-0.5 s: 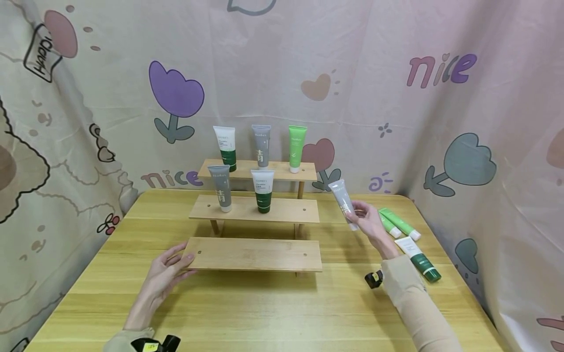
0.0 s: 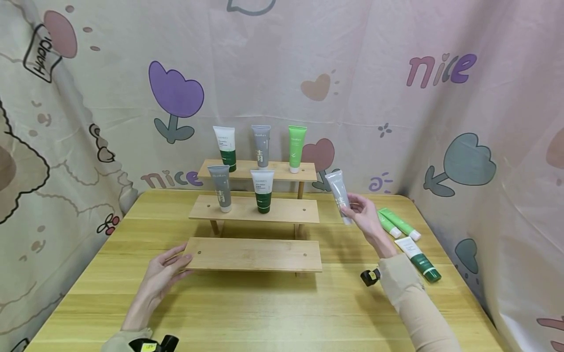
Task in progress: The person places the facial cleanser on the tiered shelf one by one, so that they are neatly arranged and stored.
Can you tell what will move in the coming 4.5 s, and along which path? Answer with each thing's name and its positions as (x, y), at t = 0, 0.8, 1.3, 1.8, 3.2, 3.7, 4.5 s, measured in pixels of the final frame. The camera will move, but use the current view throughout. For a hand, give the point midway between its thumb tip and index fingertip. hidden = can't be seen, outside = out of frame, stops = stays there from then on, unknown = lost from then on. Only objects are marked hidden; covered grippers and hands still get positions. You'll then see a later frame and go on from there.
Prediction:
gray cleanser tube: (340, 196) (326, 189) (314, 188) (306, 187) (299, 189) stops
right hand: (339, 204) (322, 195) (308, 194) (299, 193) (291, 195) (303, 196) (366, 212)

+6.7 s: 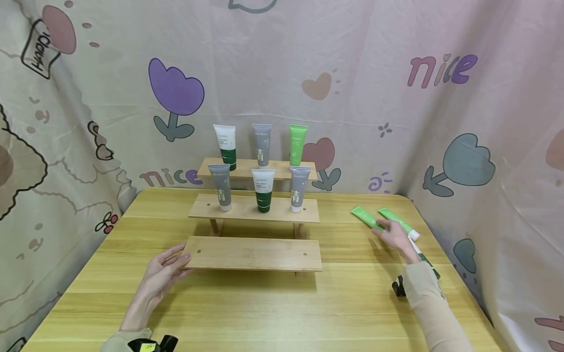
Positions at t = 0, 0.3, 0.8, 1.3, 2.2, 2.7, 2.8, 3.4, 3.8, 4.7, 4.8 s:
light green cleanser tube: (369, 220) (366, 224) (364, 230) (362, 231) (362, 231) (360, 228) (359, 227) (356, 223) (354, 218) (348, 212) (347, 212)
right hand: (372, 228) (371, 230) (369, 234) (366, 234) (364, 236) (361, 233) (360, 233) (356, 231) (351, 226) (342, 221) (340, 220)

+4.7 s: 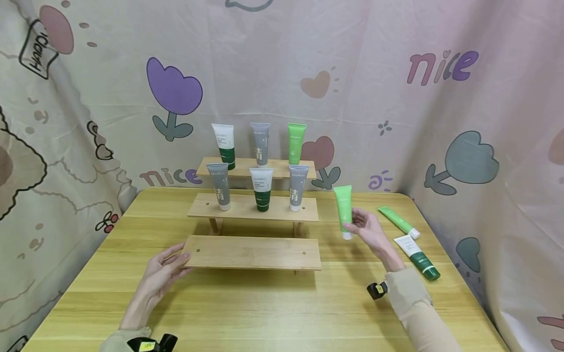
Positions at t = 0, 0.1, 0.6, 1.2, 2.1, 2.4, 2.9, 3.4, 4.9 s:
light green cleanser tube: (345, 211) (344, 211) (335, 210) (317, 214) (280, 219) (267, 221) (247, 224) (232, 227) (214, 232)
right hand: (341, 219) (339, 219) (330, 219) (311, 223) (272, 227) (260, 228) (239, 231) (223, 233) (207, 239)

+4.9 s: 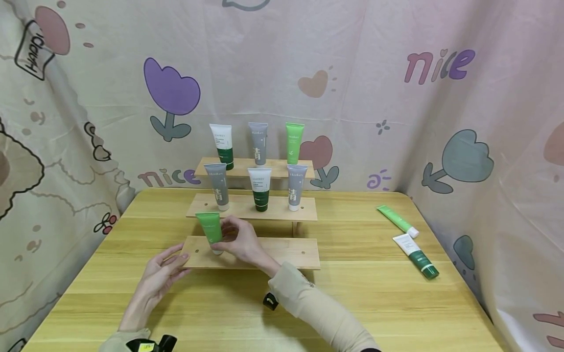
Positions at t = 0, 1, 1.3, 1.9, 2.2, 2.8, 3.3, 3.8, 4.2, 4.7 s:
white and dark green cleanser tube: (416, 256) (416, 256) (416, 256) (416, 256) (413, 255) (413, 255) (411, 255) (410, 255) (409, 251) (400, 244)
right hand: (206, 239) (312, 240) (346, 239) (398, 245) (405, 248) (408, 252) (408, 251) (408, 253) (408, 249) (397, 245)

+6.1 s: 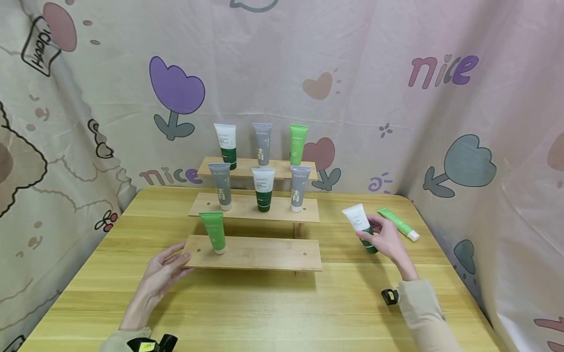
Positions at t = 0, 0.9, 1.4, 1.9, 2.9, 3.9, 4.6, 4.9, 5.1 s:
white and dark green cleanser tube: (363, 229) (342, 225) (331, 223) (319, 222) (287, 227) (262, 233) (255, 236) stops
right hand: (356, 228) (335, 224) (324, 222) (310, 222) (279, 227) (254, 230) (246, 233) stops

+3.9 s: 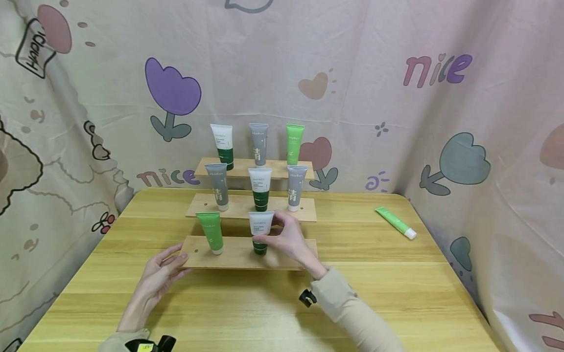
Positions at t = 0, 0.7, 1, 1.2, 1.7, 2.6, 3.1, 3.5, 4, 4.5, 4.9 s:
right hand: (251, 230) (243, 233) (243, 233) (243, 233) (249, 235) (308, 218) (341, 210) (357, 210) (370, 214) (379, 217) (385, 220)

